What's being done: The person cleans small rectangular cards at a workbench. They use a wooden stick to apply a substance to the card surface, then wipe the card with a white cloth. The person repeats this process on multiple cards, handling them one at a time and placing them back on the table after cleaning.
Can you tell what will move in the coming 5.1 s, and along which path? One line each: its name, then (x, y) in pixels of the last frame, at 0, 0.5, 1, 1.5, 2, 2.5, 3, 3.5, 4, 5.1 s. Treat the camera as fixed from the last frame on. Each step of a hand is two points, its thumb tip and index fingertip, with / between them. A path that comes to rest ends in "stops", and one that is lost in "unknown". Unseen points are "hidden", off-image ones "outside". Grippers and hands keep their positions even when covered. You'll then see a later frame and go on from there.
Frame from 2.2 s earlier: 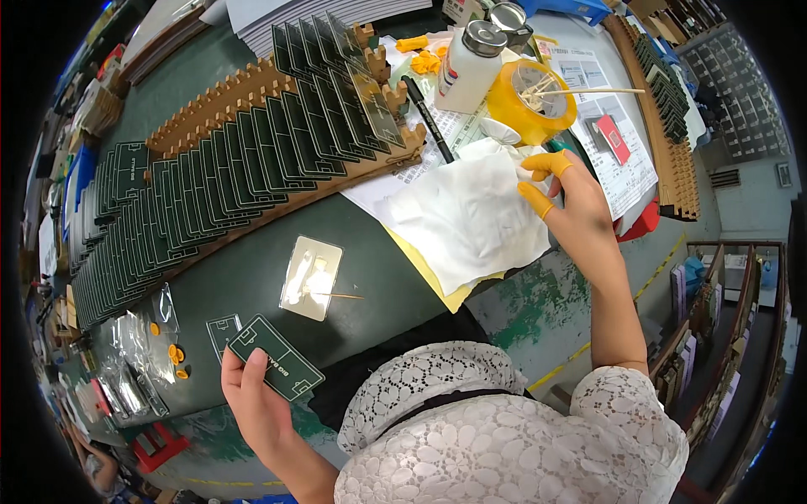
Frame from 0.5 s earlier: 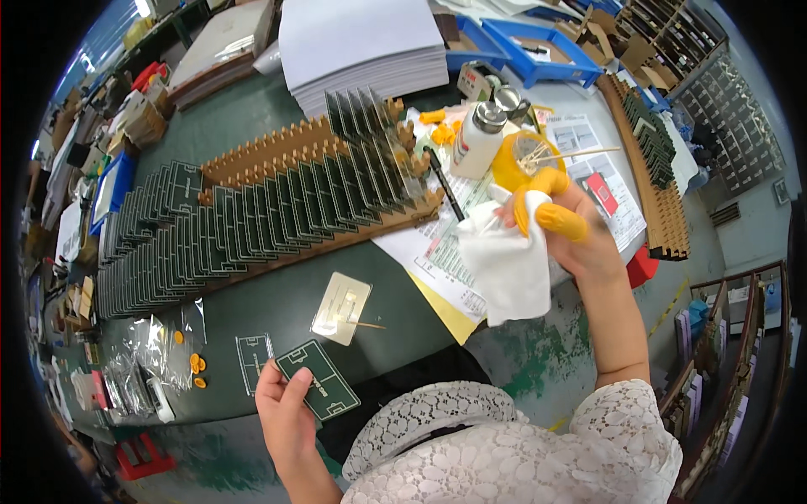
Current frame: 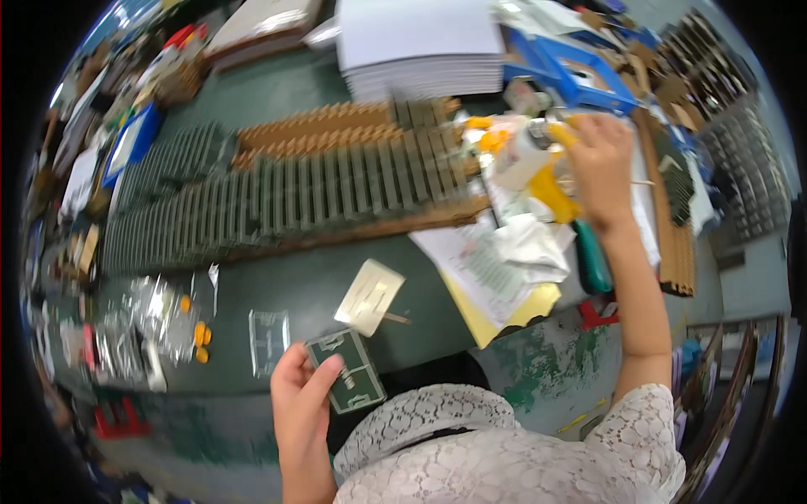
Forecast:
green and cream soccer-pitch card: (344, 370) (367, 371) (411, 405) (417, 414) (414, 405) (377, 385) (374, 388) (397, 396) (391, 392) (404, 403)
white wiping cloth: (566, 130) (566, 140) (472, 289) (461, 318) (452, 318) (463, 315) (482, 295) (478, 295) (572, 191) (518, 169)
left hand: (338, 358)/(333, 349) (365, 358)/(353, 359) (427, 394)/(409, 391) (436, 404)/(419, 398) (425, 401)/(404, 396) (378, 374)/(371, 367) (371, 376)/(361, 371) (398, 384)/(385, 384) (392, 380)/(382, 371) (413, 398)/(404, 389)
right hand: (572, 150)/(559, 130) (583, 151)/(573, 131) (483, 313)/(465, 317) (477, 375)/(470, 376) (468, 367)/(462, 363) (481, 330)/(463, 328) (494, 282)/(480, 261) (496, 282)/(498, 272) (568, 197)/(565, 181) (540, 205)/(526, 179)

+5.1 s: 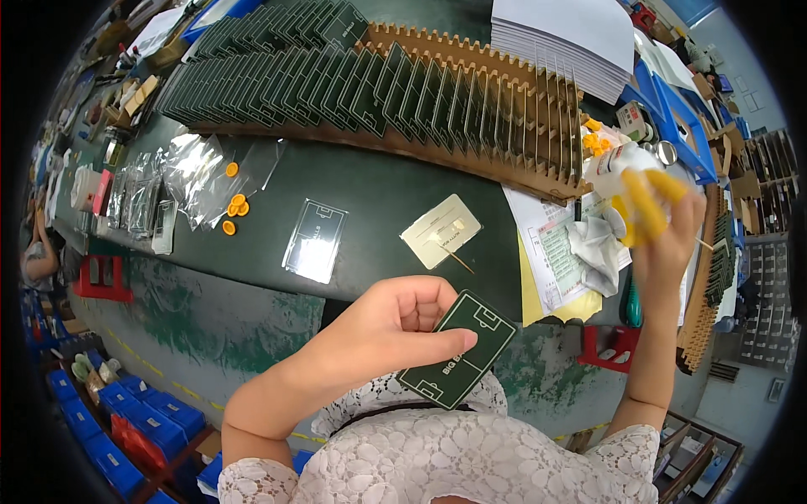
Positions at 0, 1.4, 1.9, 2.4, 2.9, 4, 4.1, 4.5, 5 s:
green and cream soccer-pitch card: (456, 349) (453, 317) (454, 317) (446, 302) (410, 254) (449, 297) (450, 290) (444, 277) (443, 268)
white wiping cloth: (630, 170) (559, 253) (520, 257) (504, 258) (516, 287) (573, 259) (577, 254) (595, 262) (576, 289)
left hand: (468, 346)/(463, 333) (449, 308)/(431, 299) (453, 309)/(434, 296) (441, 292)/(423, 281) (399, 237)/(382, 241) (426, 285)/(408, 277) (427, 281)/(409, 273) (418, 273)/(401, 269) (420, 271)/(397, 263)
right hand: (630, 212)/(633, 182) (560, 285)/(553, 255) (512, 303)/(515, 283) (506, 304)/(507, 289) (513, 327)/(513, 317) (576, 281)/(580, 260) (579, 279)/(583, 267) (590, 282)/(582, 279) (549, 314)/(581, 309)

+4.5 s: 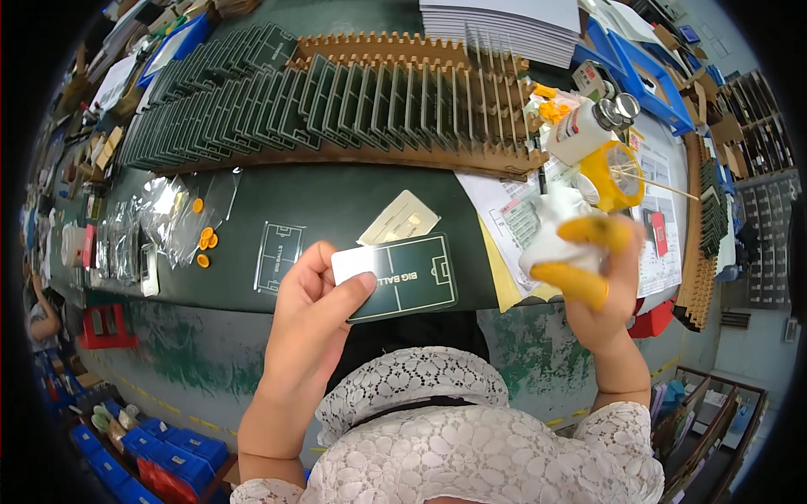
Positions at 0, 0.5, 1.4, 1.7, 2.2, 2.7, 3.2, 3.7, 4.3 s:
green and cream soccer-pitch card: (393, 277) (387, 269) (394, 258) (388, 259) (377, 248) (371, 242) (385, 234) (386, 232) (418, 304)
white wiping cloth: (559, 236) (543, 267) (509, 257) (524, 241) (550, 239) (542, 246) (471, 295) (467, 285) (503, 242)
left hand: (366, 277)/(349, 276) (364, 275)/(341, 271) (380, 269)/(352, 263) (370, 269)/(342, 264) (356, 262)/(335, 252) (355, 253)/(335, 254) (372, 255)/(348, 261) (368, 254)/(348, 258) (384, 343)/(373, 365)
right hand: (558, 257)/(545, 256) (520, 297)/(542, 291) (489, 291)/(507, 276) (518, 261)/(534, 241) (532, 266)/(525, 254) (519, 275)/(530, 251) (453, 331)/(442, 324) (456, 316)/(438, 304) (534, 243)/(541, 199)

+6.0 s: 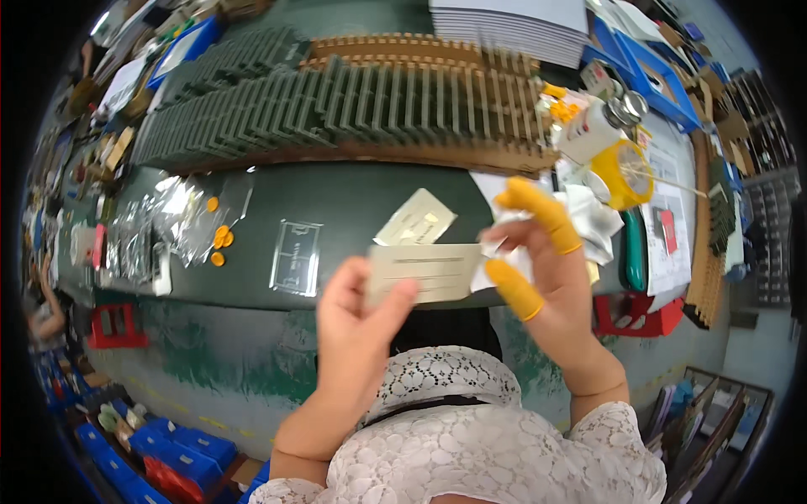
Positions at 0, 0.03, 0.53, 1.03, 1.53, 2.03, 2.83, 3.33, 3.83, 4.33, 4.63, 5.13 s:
green and cream soccer-pitch card: (422, 273) (413, 275) (372, 284) (371, 293) (369, 297) (379, 301) (417, 307) (454, 326) (484, 345) (468, 341) (456, 329) (437, 296)
white wiping cloth: (504, 258) (504, 258) (504, 258) (504, 258) (546, 234) (618, 241) (633, 111) (591, 157) (532, 255) (535, 255) (553, 249) (550, 256)
left hand: (410, 281)/(396, 271) (398, 277)/(384, 270) (356, 277)/(341, 275) (357, 285)/(342, 286) (353, 288)/(339, 286) (365, 292)/(349, 284) (412, 302)/(398, 290) (454, 323)/(450, 305) (490, 345)/(486, 322) (472, 337)/(470, 317) (452, 324)/(452, 305) (438, 288)/(437, 259)
right hand: (498, 263)/(523, 182) (509, 257)/(540, 177) (562, 246)/(572, 238) (563, 241)/(572, 235) (575, 229)/(567, 224) (635, 228)/(625, 216) (637, 137)/(635, 124) (603, 199)/(591, 170) (546, 317)/(540, 307) (537, 310)/(530, 296) (555, 292)/(552, 276) (563, 272)/(550, 249)

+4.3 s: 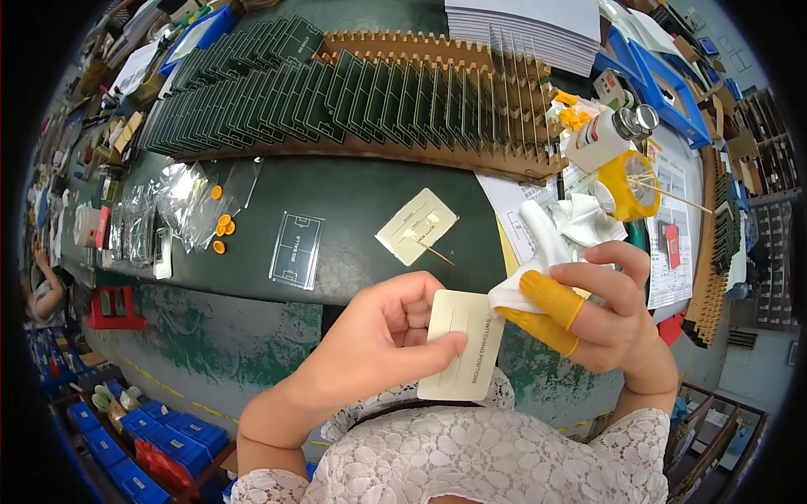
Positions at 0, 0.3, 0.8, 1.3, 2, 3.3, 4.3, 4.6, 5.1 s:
green and cream soccer-pitch card: (460, 345) (448, 332) (431, 298) (435, 296) (430, 310) (427, 305) (428, 310) (430, 311) (444, 319)
white wiping cloth: (532, 262) (551, 256) (549, 263) (564, 255) (552, 253) (551, 216) (613, 209) (647, 131) (577, 199)
left hand: (464, 341)/(463, 320) (445, 327)/(446, 307) (433, 290)/(434, 260) (421, 308)/(411, 292) (429, 308)/(438, 282) (429, 303)/(432, 282) (429, 304)/(435, 284) (430, 307)/(436, 286) (455, 323)/(460, 303)
right hand: (533, 317)/(527, 303) (553, 300)/(550, 284) (562, 280)/(550, 256) (578, 255)/(567, 231) (580, 232)/(565, 211) (585, 222)/(585, 208) (608, 218)/(614, 191) (652, 154)/(647, 126) (606, 207)/(594, 183)

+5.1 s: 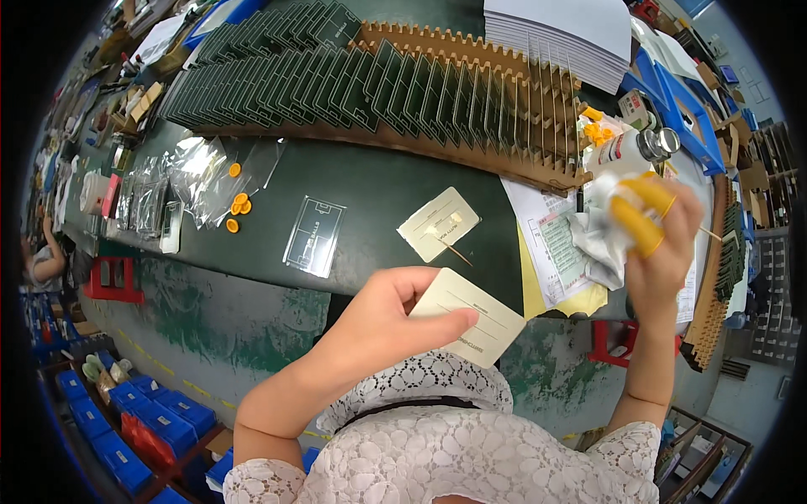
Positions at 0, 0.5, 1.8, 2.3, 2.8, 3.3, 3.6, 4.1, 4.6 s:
green and cream soccer-pitch card: (465, 318) (478, 331) (449, 298) (456, 311) (454, 310) (463, 313) (463, 305) (448, 289) (461, 305)
white wiping cloth: (608, 212) (515, 281) (569, 273) (527, 263) (541, 245) (541, 264) (551, 260) (554, 250) (565, 244)
left hand: (477, 322)/(480, 302) (487, 340)/(499, 318) (468, 302)/(467, 278) (473, 314)/(471, 293) (471, 312)/(470, 296) (478, 316)/(476, 299) (478, 307)/(478, 283) (458, 295)/(463, 270) (469, 303)/(468, 285)
right hand: (625, 223)/(618, 199) (528, 322)/(526, 310) (563, 305)/(567, 289) (528, 305)/(540, 290) (543, 271)/(552, 247) (551, 274)/(545, 238) (565, 267)/(564, 230) (568, 253)/(572, 224) (575, 248)/(576, 220)

